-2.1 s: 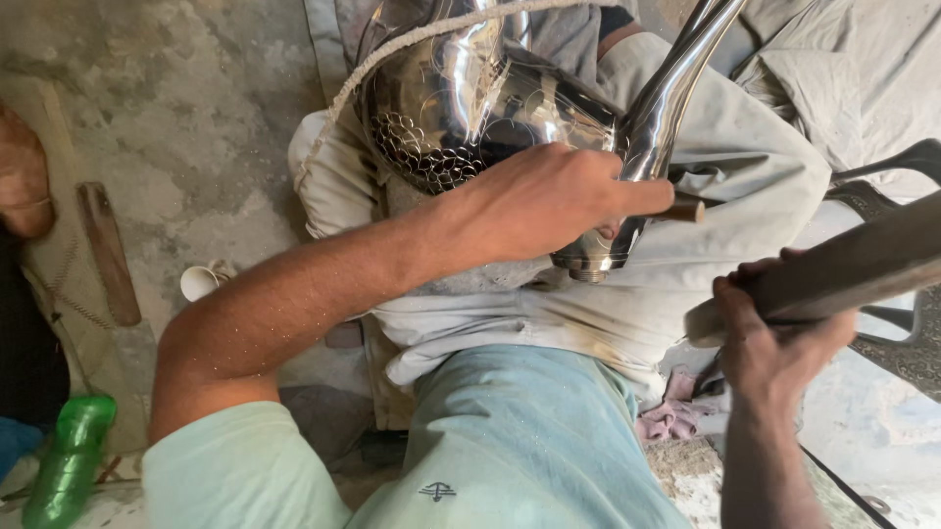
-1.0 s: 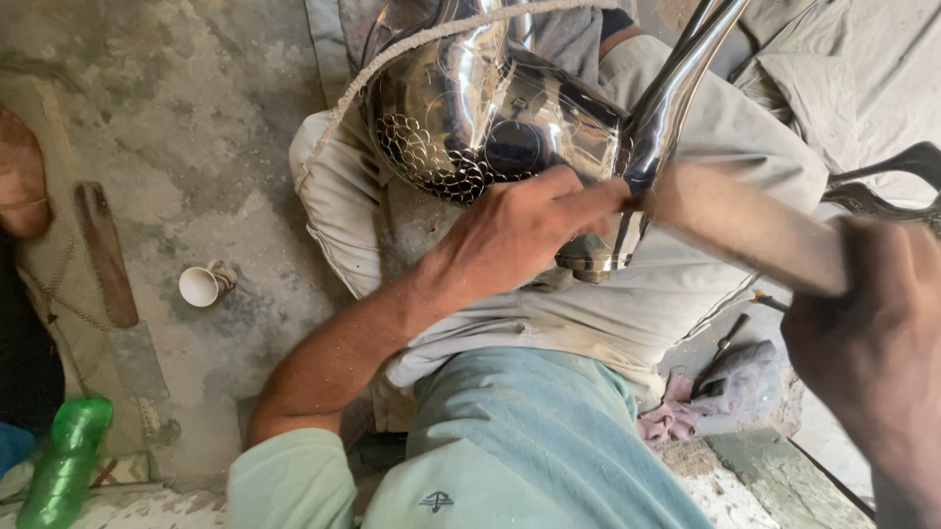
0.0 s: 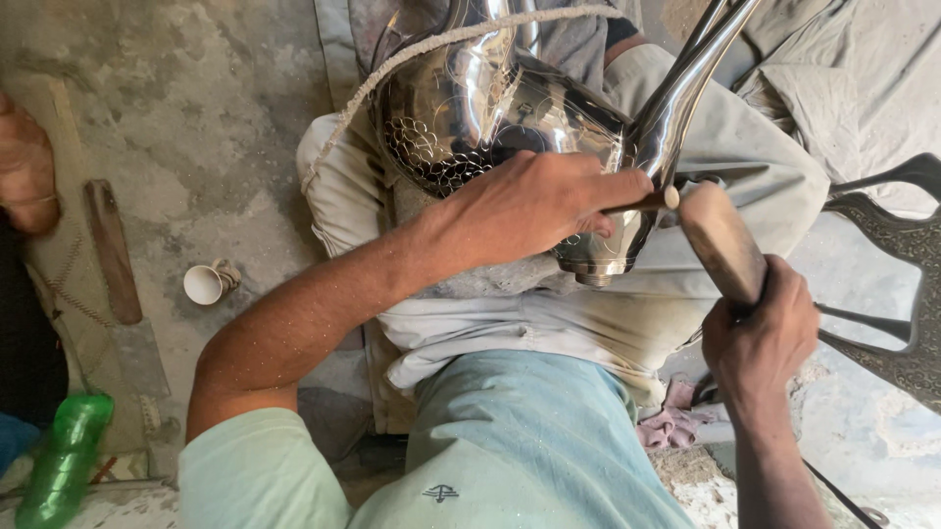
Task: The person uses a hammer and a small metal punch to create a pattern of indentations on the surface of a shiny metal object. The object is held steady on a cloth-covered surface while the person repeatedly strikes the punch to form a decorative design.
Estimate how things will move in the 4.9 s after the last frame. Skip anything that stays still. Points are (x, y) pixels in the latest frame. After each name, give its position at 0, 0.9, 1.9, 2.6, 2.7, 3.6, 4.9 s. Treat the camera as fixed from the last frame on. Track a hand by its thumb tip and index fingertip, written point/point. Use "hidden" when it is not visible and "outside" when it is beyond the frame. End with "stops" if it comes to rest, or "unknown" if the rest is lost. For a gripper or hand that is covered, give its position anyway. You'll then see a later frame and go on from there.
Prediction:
wooden mallet stick: (728, 253) (660, 252) (722, 313) (610, 258) (607, 258) (668, 176) (579, 183)
small metal punch: (650, 200) (505, 242) (616, 286) (332, 151) (316, 145) (483, 210) hidden
shiny metal deer figure: (522, 121) (522, 121) (522, 121) (478, 157) (463, 149) stops
left hand: (620, 228)/(648, 186) (545, 236)/(534, 218) (590, 249)/(616, 249) (355, 170)/(344, 158) (341, 164)/(313, 146) (503, 237)/(490, 189) (494, 239)/(479, 222)
right hand: (749, 293)/(764, 261) (774, 312)/(757, 225) (749, 300)/(769, 288) (571, 318)/(581, 278) (572, 318)/(579, 274) (749, 216)/(704, 142) (635, 208)/(610, 147)

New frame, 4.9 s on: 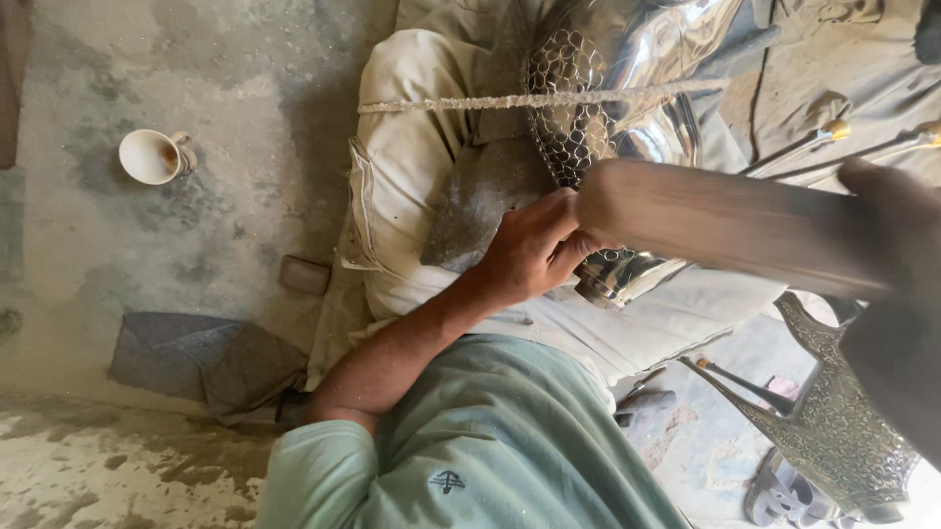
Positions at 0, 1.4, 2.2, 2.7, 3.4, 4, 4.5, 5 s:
wooden mallet stick: (757, 228) hidden (546, 240) (688, 226) (823, 396) (702, 319) (750, 405) (694, 306)
small metal punch: hidden (633, 239) hidden hidden (672, 285) (672, 278) (666, 319) (586, 229)
left hand: (607, 242)/(603, 221) (617, 251)/(643, 223) (570, 248)/(550, 228) (586, 251)/(574, 229) (634, 247)/(662, 265) (637, 260)/(680, 264) (644, 278)/(679, 299) (601, 254)/(602, 222)
right hand: (807, 269)/(821, 210) (808, 257)/(802, 195) (638, 245)/(588, 162) (775, 245)/(754, 180) (762, 365)/(801, 354) (704, 378)/(739, 343) (722, 391)/(742, 386) (749, 362)/(758, 322)

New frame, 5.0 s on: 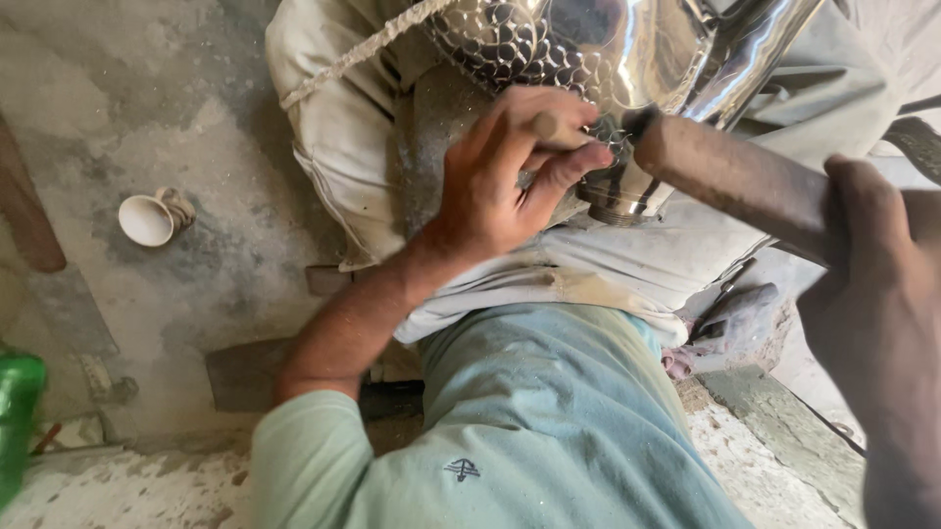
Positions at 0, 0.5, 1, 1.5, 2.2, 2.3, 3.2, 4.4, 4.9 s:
wooden mallet stick: (757, 188) (670, 46) (790, 72) (843, 297) (792, 212) (879, 289) (924, 200) (818, 172) (828, 162)
small metal punch: (566, 137) (517, 158) (587, 136) (677, 219) (705, 196) (706, 205) (637, 160) (471, 159) (483, 146)
left hand: (597, 163)/(583, 121) (557, 166)/(531, 152) (604, 171)/(591, 142) (632, 187)/(702, 186) (636, 164)/(722, 172) (642, 164)/(713, 176) (601, 176)/(657, 130) (509, 173)/(487, 142) (523, 156)/(494, 115)
right hand: (858, 242)/(860, 184) (825, 118)/outside (795, 95)/outside (829, 290)/(873, 268) (809, 264)/(837, 227) (823, 258)/(864, 233) (909, 223)/outside (777, 161)/(789, 153) (788, 150)/(801, 138)

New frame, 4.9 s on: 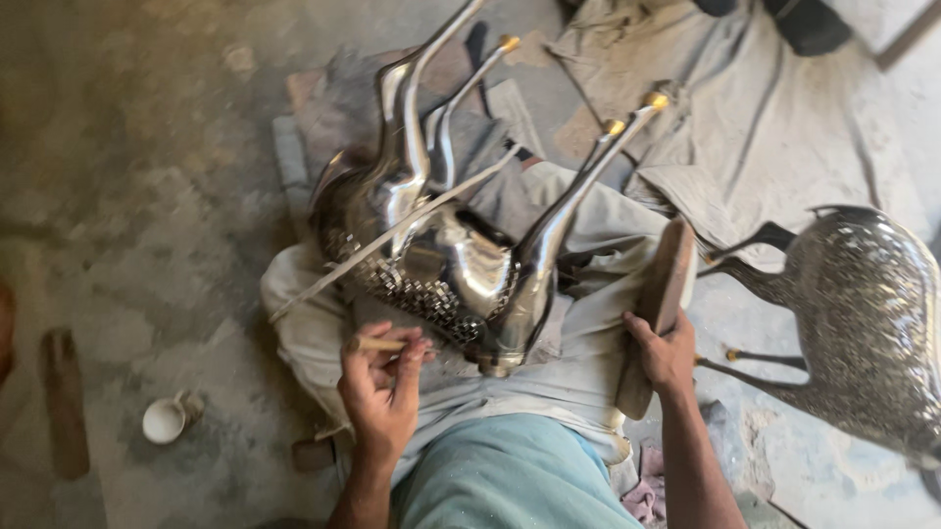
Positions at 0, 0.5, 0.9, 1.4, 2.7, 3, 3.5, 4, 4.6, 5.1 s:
wooden mallet stick: (657, 312) (652, 249) (575, 242) (475, 267) (648, 378) (652, 323) (690, 314) (529, 277) (442, 297) (621, 221)
small metal punch: (385, 345) (413, 326) (426, 328) (438, 322) (512, 359) (524, 320) (529, 319) (456, 320) (468, 309) (479, 299)
left hand: (415, 347)/(390, 326) (436, 323)/(421, 315) (446, 323)/(433, 317) (457, 325)/(450, 322) (511, 345)/(528, 351) (514, 334)/(524, 311) (513, 314)/(538, 315) (473, 332)/(458, 319) (460, 331)/(438, 322) (487, 328)/(479, 296)
right hand: (624, 308)/(638, 297) (619, 319)/(649, 280) (612, 248)/(581, 206) (510, 262)/(471, 233) (646, 354)/(666, 346) (678, 341)/(670, 315) (648, 316)/(659, 288) (589, 269)/(552, 235) (472, 270)/(429, 237) (661, 272)/(645, 224)

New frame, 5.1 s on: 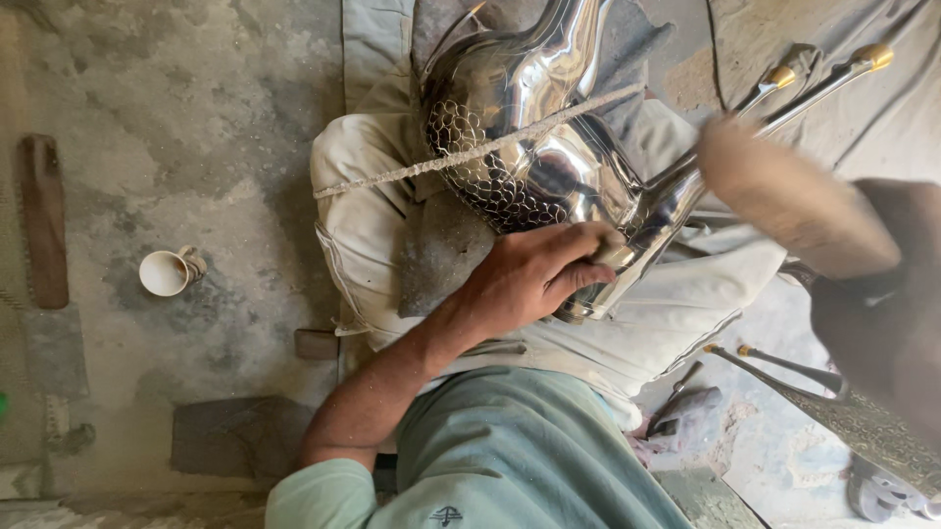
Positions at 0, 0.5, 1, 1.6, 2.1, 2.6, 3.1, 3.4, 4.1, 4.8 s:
wooden mallet stick: (801, 203) (762, 305) (876, 317) (751, 225) (662, 191) (625, 233) (800, 258) (844, 288) (799, 276) (746, 257)
small metal punch: (609, 247) (643, 281) (669, 273) (580, 244) (529, 266) (581, 252) (639, 237) (650, 265) (645, 251) (633, 257)
left hand: (609, 281)/(610, 244) (623, 277)/(654, 271) (632, 276)/(671, 260) (593, 274)/(586, 242) (561, 270)/(536, 260) (571, 278)/(548, 262) (630, 277)/(640, 229) (634, 294)/(661, 259) (630, 277)/(647, 251) (619, 289)/(634, 244)
right hand: (829, 274)/(834, 214) (812, 335)/(818, 313) (805, 324)/(843, 291) (809, 263)/(814, 182) (725, 187)/(708, 157) (755, 260)/(709, 204) (835, 301)/(834, 252) (834, 328)/(847, 283) (827, 304)/(839, 264) (825, 304)/(807, 251)

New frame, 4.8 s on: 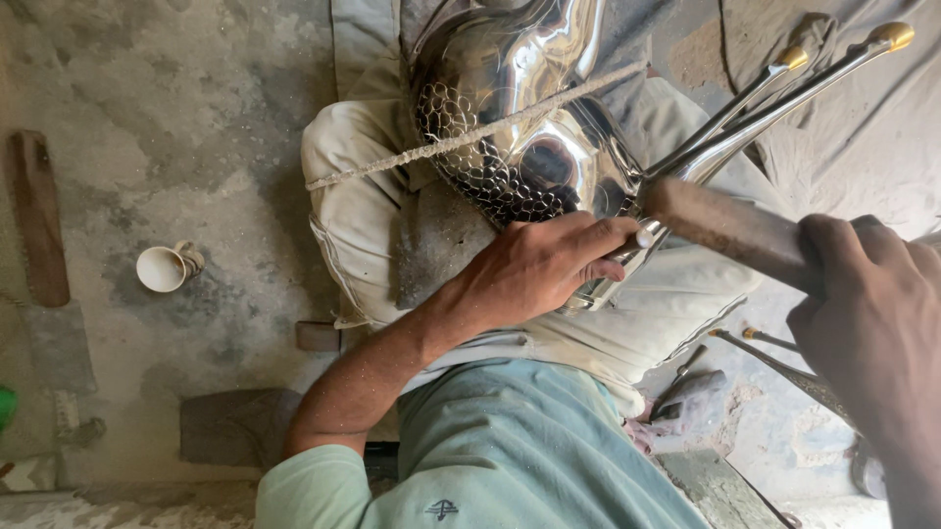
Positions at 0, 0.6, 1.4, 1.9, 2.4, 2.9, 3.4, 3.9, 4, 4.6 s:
wooden mallet stick: (750, 240) (859, 312) (803, 369) (726, 299) (711, 318) (716, 333) (721, 314) (675, 190) (747, 214) (741, 162)
small metal punch: (632, 242) (656, 265) (657, 306) (602, 280) (441, 319) (476, 311) (531, 222) (525, 240) (531, 238) (585, 216)
left hand: (619, 275)/(633, 229) (627, 275)/(674, 255) (622, 285)/(670, 285) (591, 282)/(610, 272) (461, 330)/(450, 317) (501, 320)/(483, 301) (564, 232)/(536, 208) (561, 240)/(535, 224) (564, 240)/(540, 227) (604, 242)/(591, 218)
right hand: (831, 286)/(813, 232) (805, 331)/(830, 296) (757, 348)/(793, 339) (726, 329)/(755, 304) (679, 304)/(699, 290) (683, 319)/(702, 307) (685, 304)/(711, 292) (751, 180)/(754, 124) (724, 167)/(729, 130) (850, 194)/(848, 139)

